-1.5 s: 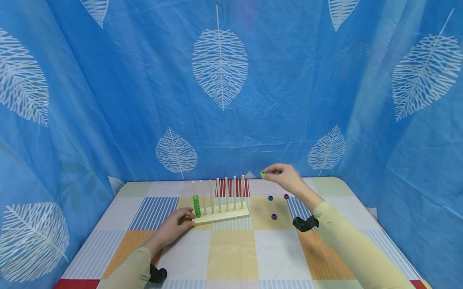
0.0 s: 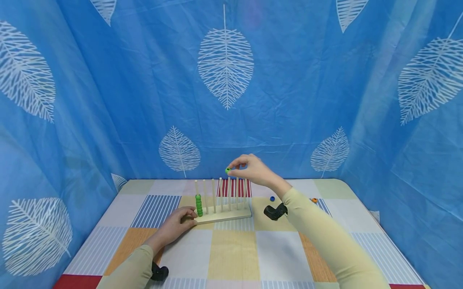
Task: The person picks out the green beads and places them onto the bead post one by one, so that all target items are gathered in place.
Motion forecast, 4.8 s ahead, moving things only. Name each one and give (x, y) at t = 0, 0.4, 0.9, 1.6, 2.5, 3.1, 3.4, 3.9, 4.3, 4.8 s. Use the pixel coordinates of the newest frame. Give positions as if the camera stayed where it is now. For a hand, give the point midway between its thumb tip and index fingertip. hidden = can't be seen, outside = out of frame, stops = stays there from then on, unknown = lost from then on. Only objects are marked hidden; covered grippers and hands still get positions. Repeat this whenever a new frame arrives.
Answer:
green bead: (228, 171) (219, 172) (209, 174) (198, 178) (195, 179) (195, 180) (196, 181) (197, 194) stops
right hand: (229, 172) (221, 173) (210, 176) (199, 179) (196, 180) (196, 181) (196, 182) (196, 182) (198, 181) (208, 173)

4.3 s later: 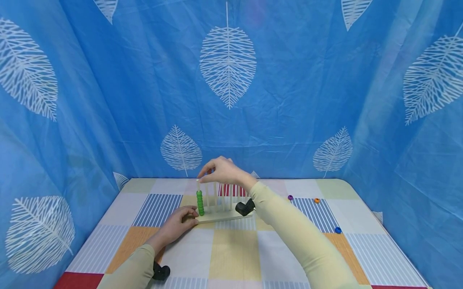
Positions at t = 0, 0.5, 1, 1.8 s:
right hand: (199, 180) (210, 173) (243, 168) unknown

